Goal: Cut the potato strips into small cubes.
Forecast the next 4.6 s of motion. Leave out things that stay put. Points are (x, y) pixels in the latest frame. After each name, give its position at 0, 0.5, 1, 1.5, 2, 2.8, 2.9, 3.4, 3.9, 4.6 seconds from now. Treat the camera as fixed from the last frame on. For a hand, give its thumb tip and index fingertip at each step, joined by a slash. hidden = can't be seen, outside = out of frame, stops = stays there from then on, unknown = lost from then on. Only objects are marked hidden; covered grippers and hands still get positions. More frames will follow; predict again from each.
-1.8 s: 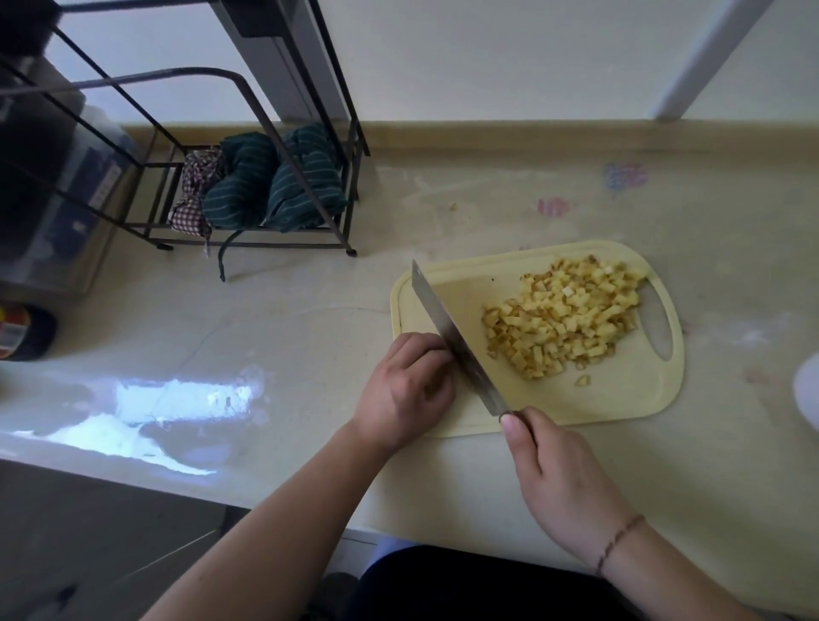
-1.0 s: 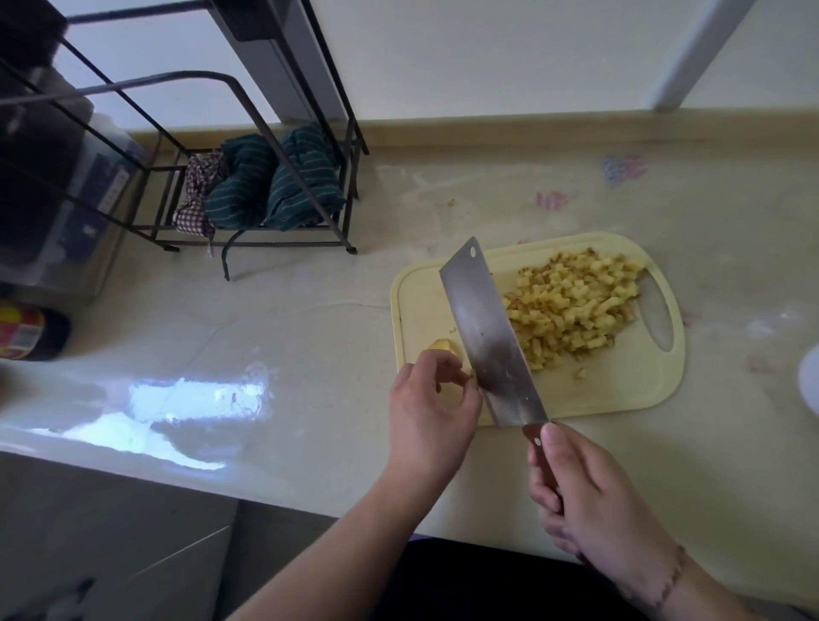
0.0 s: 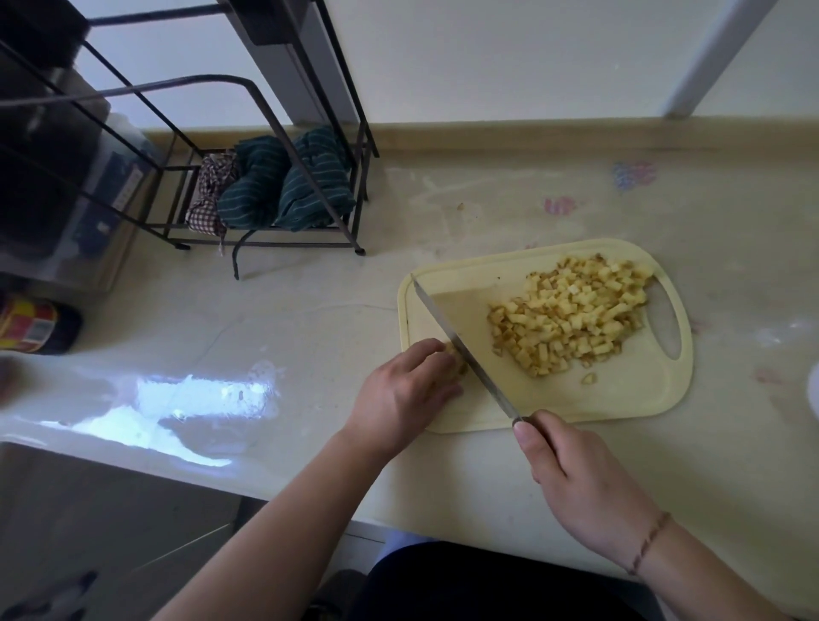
cleaver with wooden handle: (475, 364) (485, 362) (479, 362) (480, 368) (471, 356) (460, 362) (458, 354) (454, 368) (454, 350) (441, 373)
left hand: (456, 381)/(448, 357) (461, 368)/(455, 361) (459, 364)/(462, 365) (454, 370)/(452, 371) (455, 368)/(455, 368) (450, 373)/(451, 369) (451, 372)/(450, 369) (439, 375)/(440, 376) (443, 375)/(444, 376) (431, 372)/(431, 373)
right hand: (525, 426)/(534, 458) (532, 438)/(539, 468) (522, 432)/(529, 458) (528, 440)/(531, 471) (518, 422)/(526, 449) (505, 427)/(515, 456) (506, 418)/(514, 445) (498, 443)/(508, 470) (499, 409)/(510, 442) (490, 440)/(504, 463)

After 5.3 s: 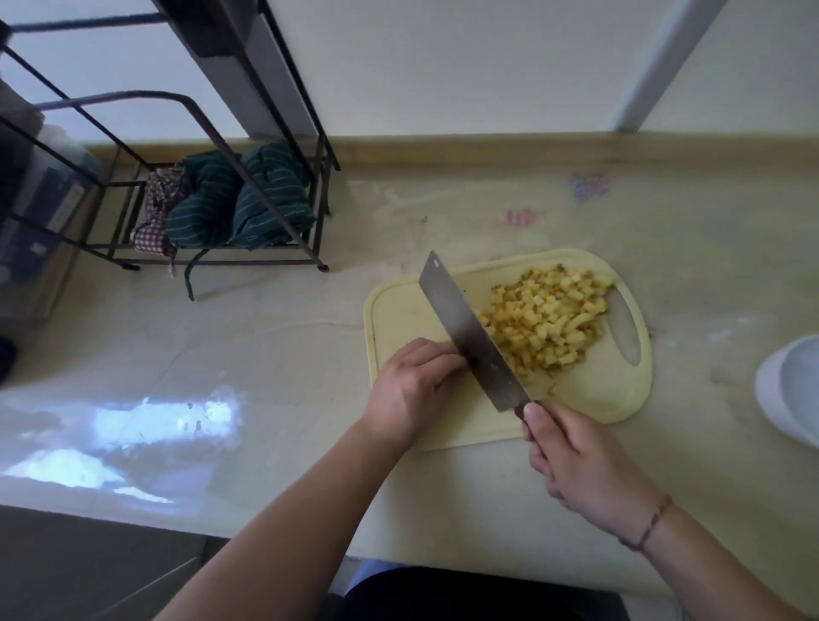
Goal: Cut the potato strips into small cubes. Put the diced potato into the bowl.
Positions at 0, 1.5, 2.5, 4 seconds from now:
cleaver with wooden handle: (479, 346) (675, 362) (671, 349) (648, 357)
diced potato: (545, 318) (545, 318) (514, 316) (557, 320)
left hand: (450, 367)/(458, 360) (439, 322)/(411, 297) (612, 310)/(610, 303) (612, 331)/(583, 269)
right hand: (530, 408)/(531, 440) (736, 443)/(712, 468) (706, 418)/(698, 459) (678, 433)/(658, 431)

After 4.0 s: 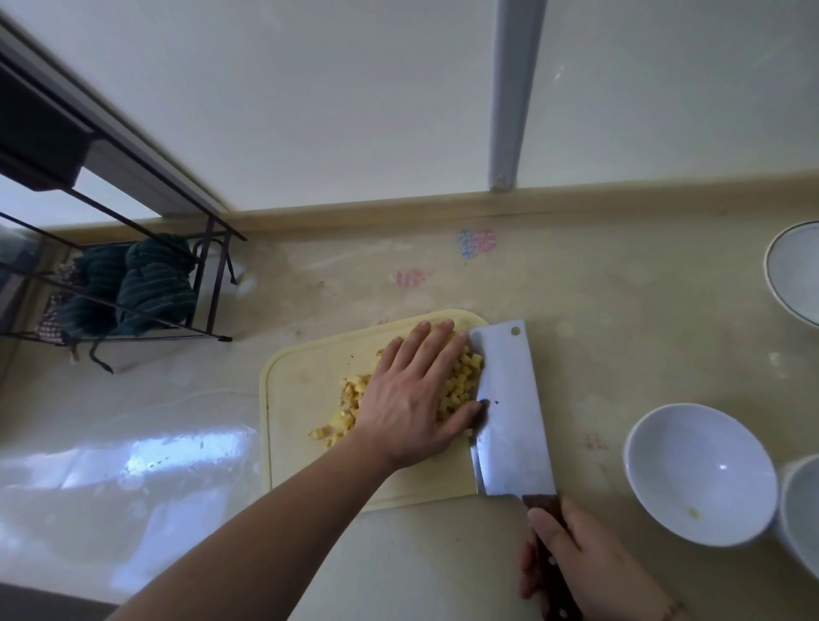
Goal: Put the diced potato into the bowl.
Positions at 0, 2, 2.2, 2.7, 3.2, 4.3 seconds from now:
diced potato: (429, 388) hidden hidden hidden hidden (410, 414)

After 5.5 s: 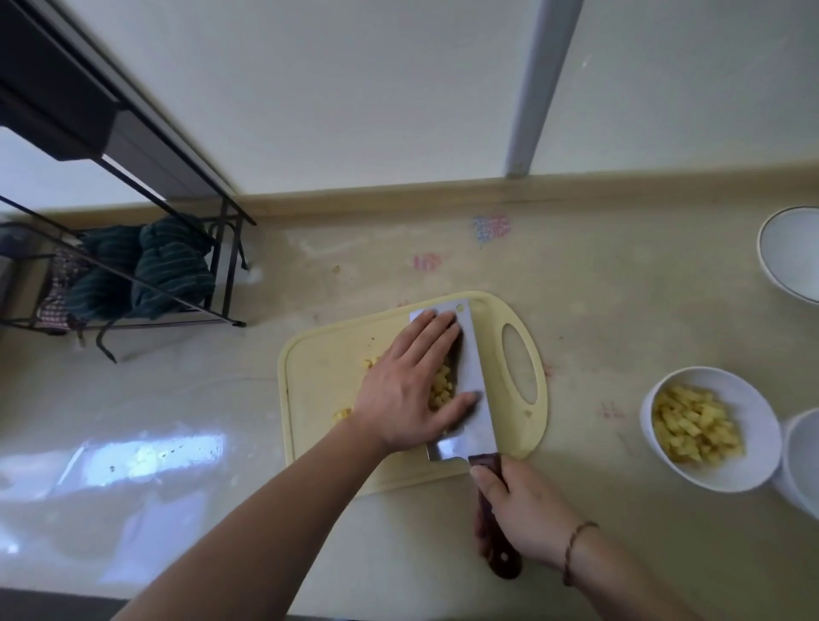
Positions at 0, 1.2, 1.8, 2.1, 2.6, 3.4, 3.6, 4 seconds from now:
cleaver with wooden handle: (465, 399) (708, 493) outside outside (817, 539) hidden hidden hidden
diced potato: (438, 383) (637, 425) (700, 473) (685, 485) (687, 456) hidden hidden hidden
left hand: (474, 387)/(450, 325) (732, 441)/(714, 366) outside/(792, 443) outside (787, 493)/(791, 450) unknown
right hand: (474, 466)/(475, 490) (717, 565)/outside outside outside outside unknown

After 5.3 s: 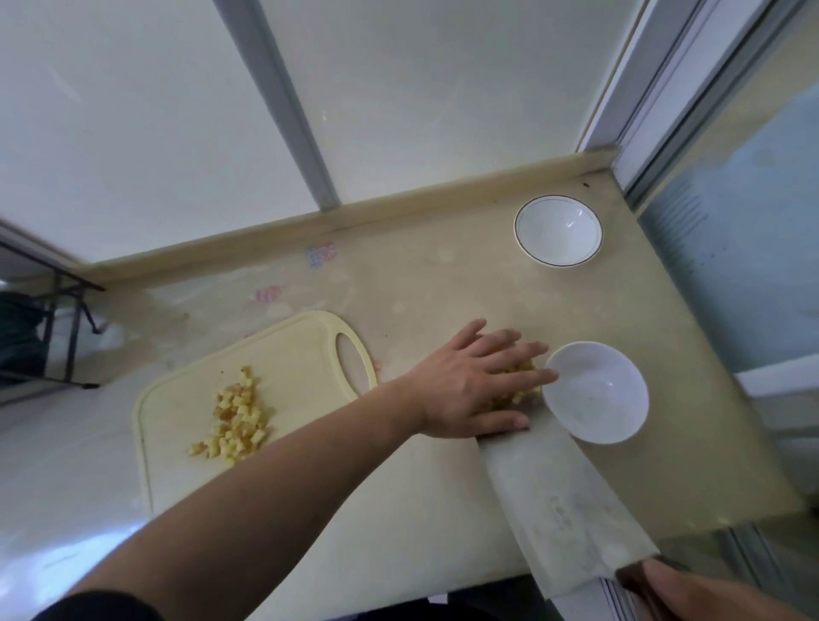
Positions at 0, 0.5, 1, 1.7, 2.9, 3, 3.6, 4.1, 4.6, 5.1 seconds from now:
cleaver with wooden handle: hidden hidden hidden (291, 415) (252, 441) (249, 440) (268, 427) (392, 416) hidden hidden
diced potato: hidden (226, 446) (226, 446) (193, 414) (231, 431) (232, 428) (258, 399) (381, 370) hidden hidden

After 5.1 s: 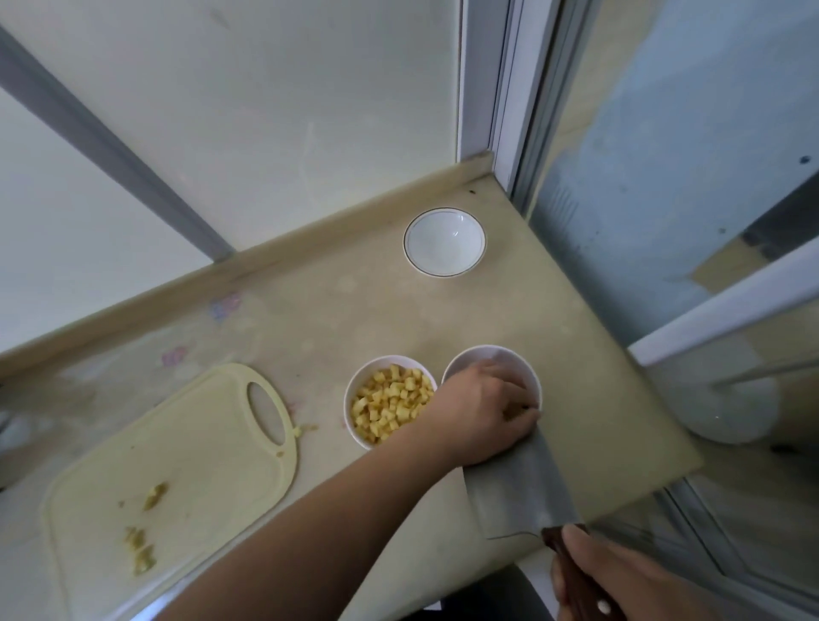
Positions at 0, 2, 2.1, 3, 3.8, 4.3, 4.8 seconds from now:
cleaver with wooden handle: hidden hidden hidden (191, 516) (233, 495) (530, 399) (553, 386)

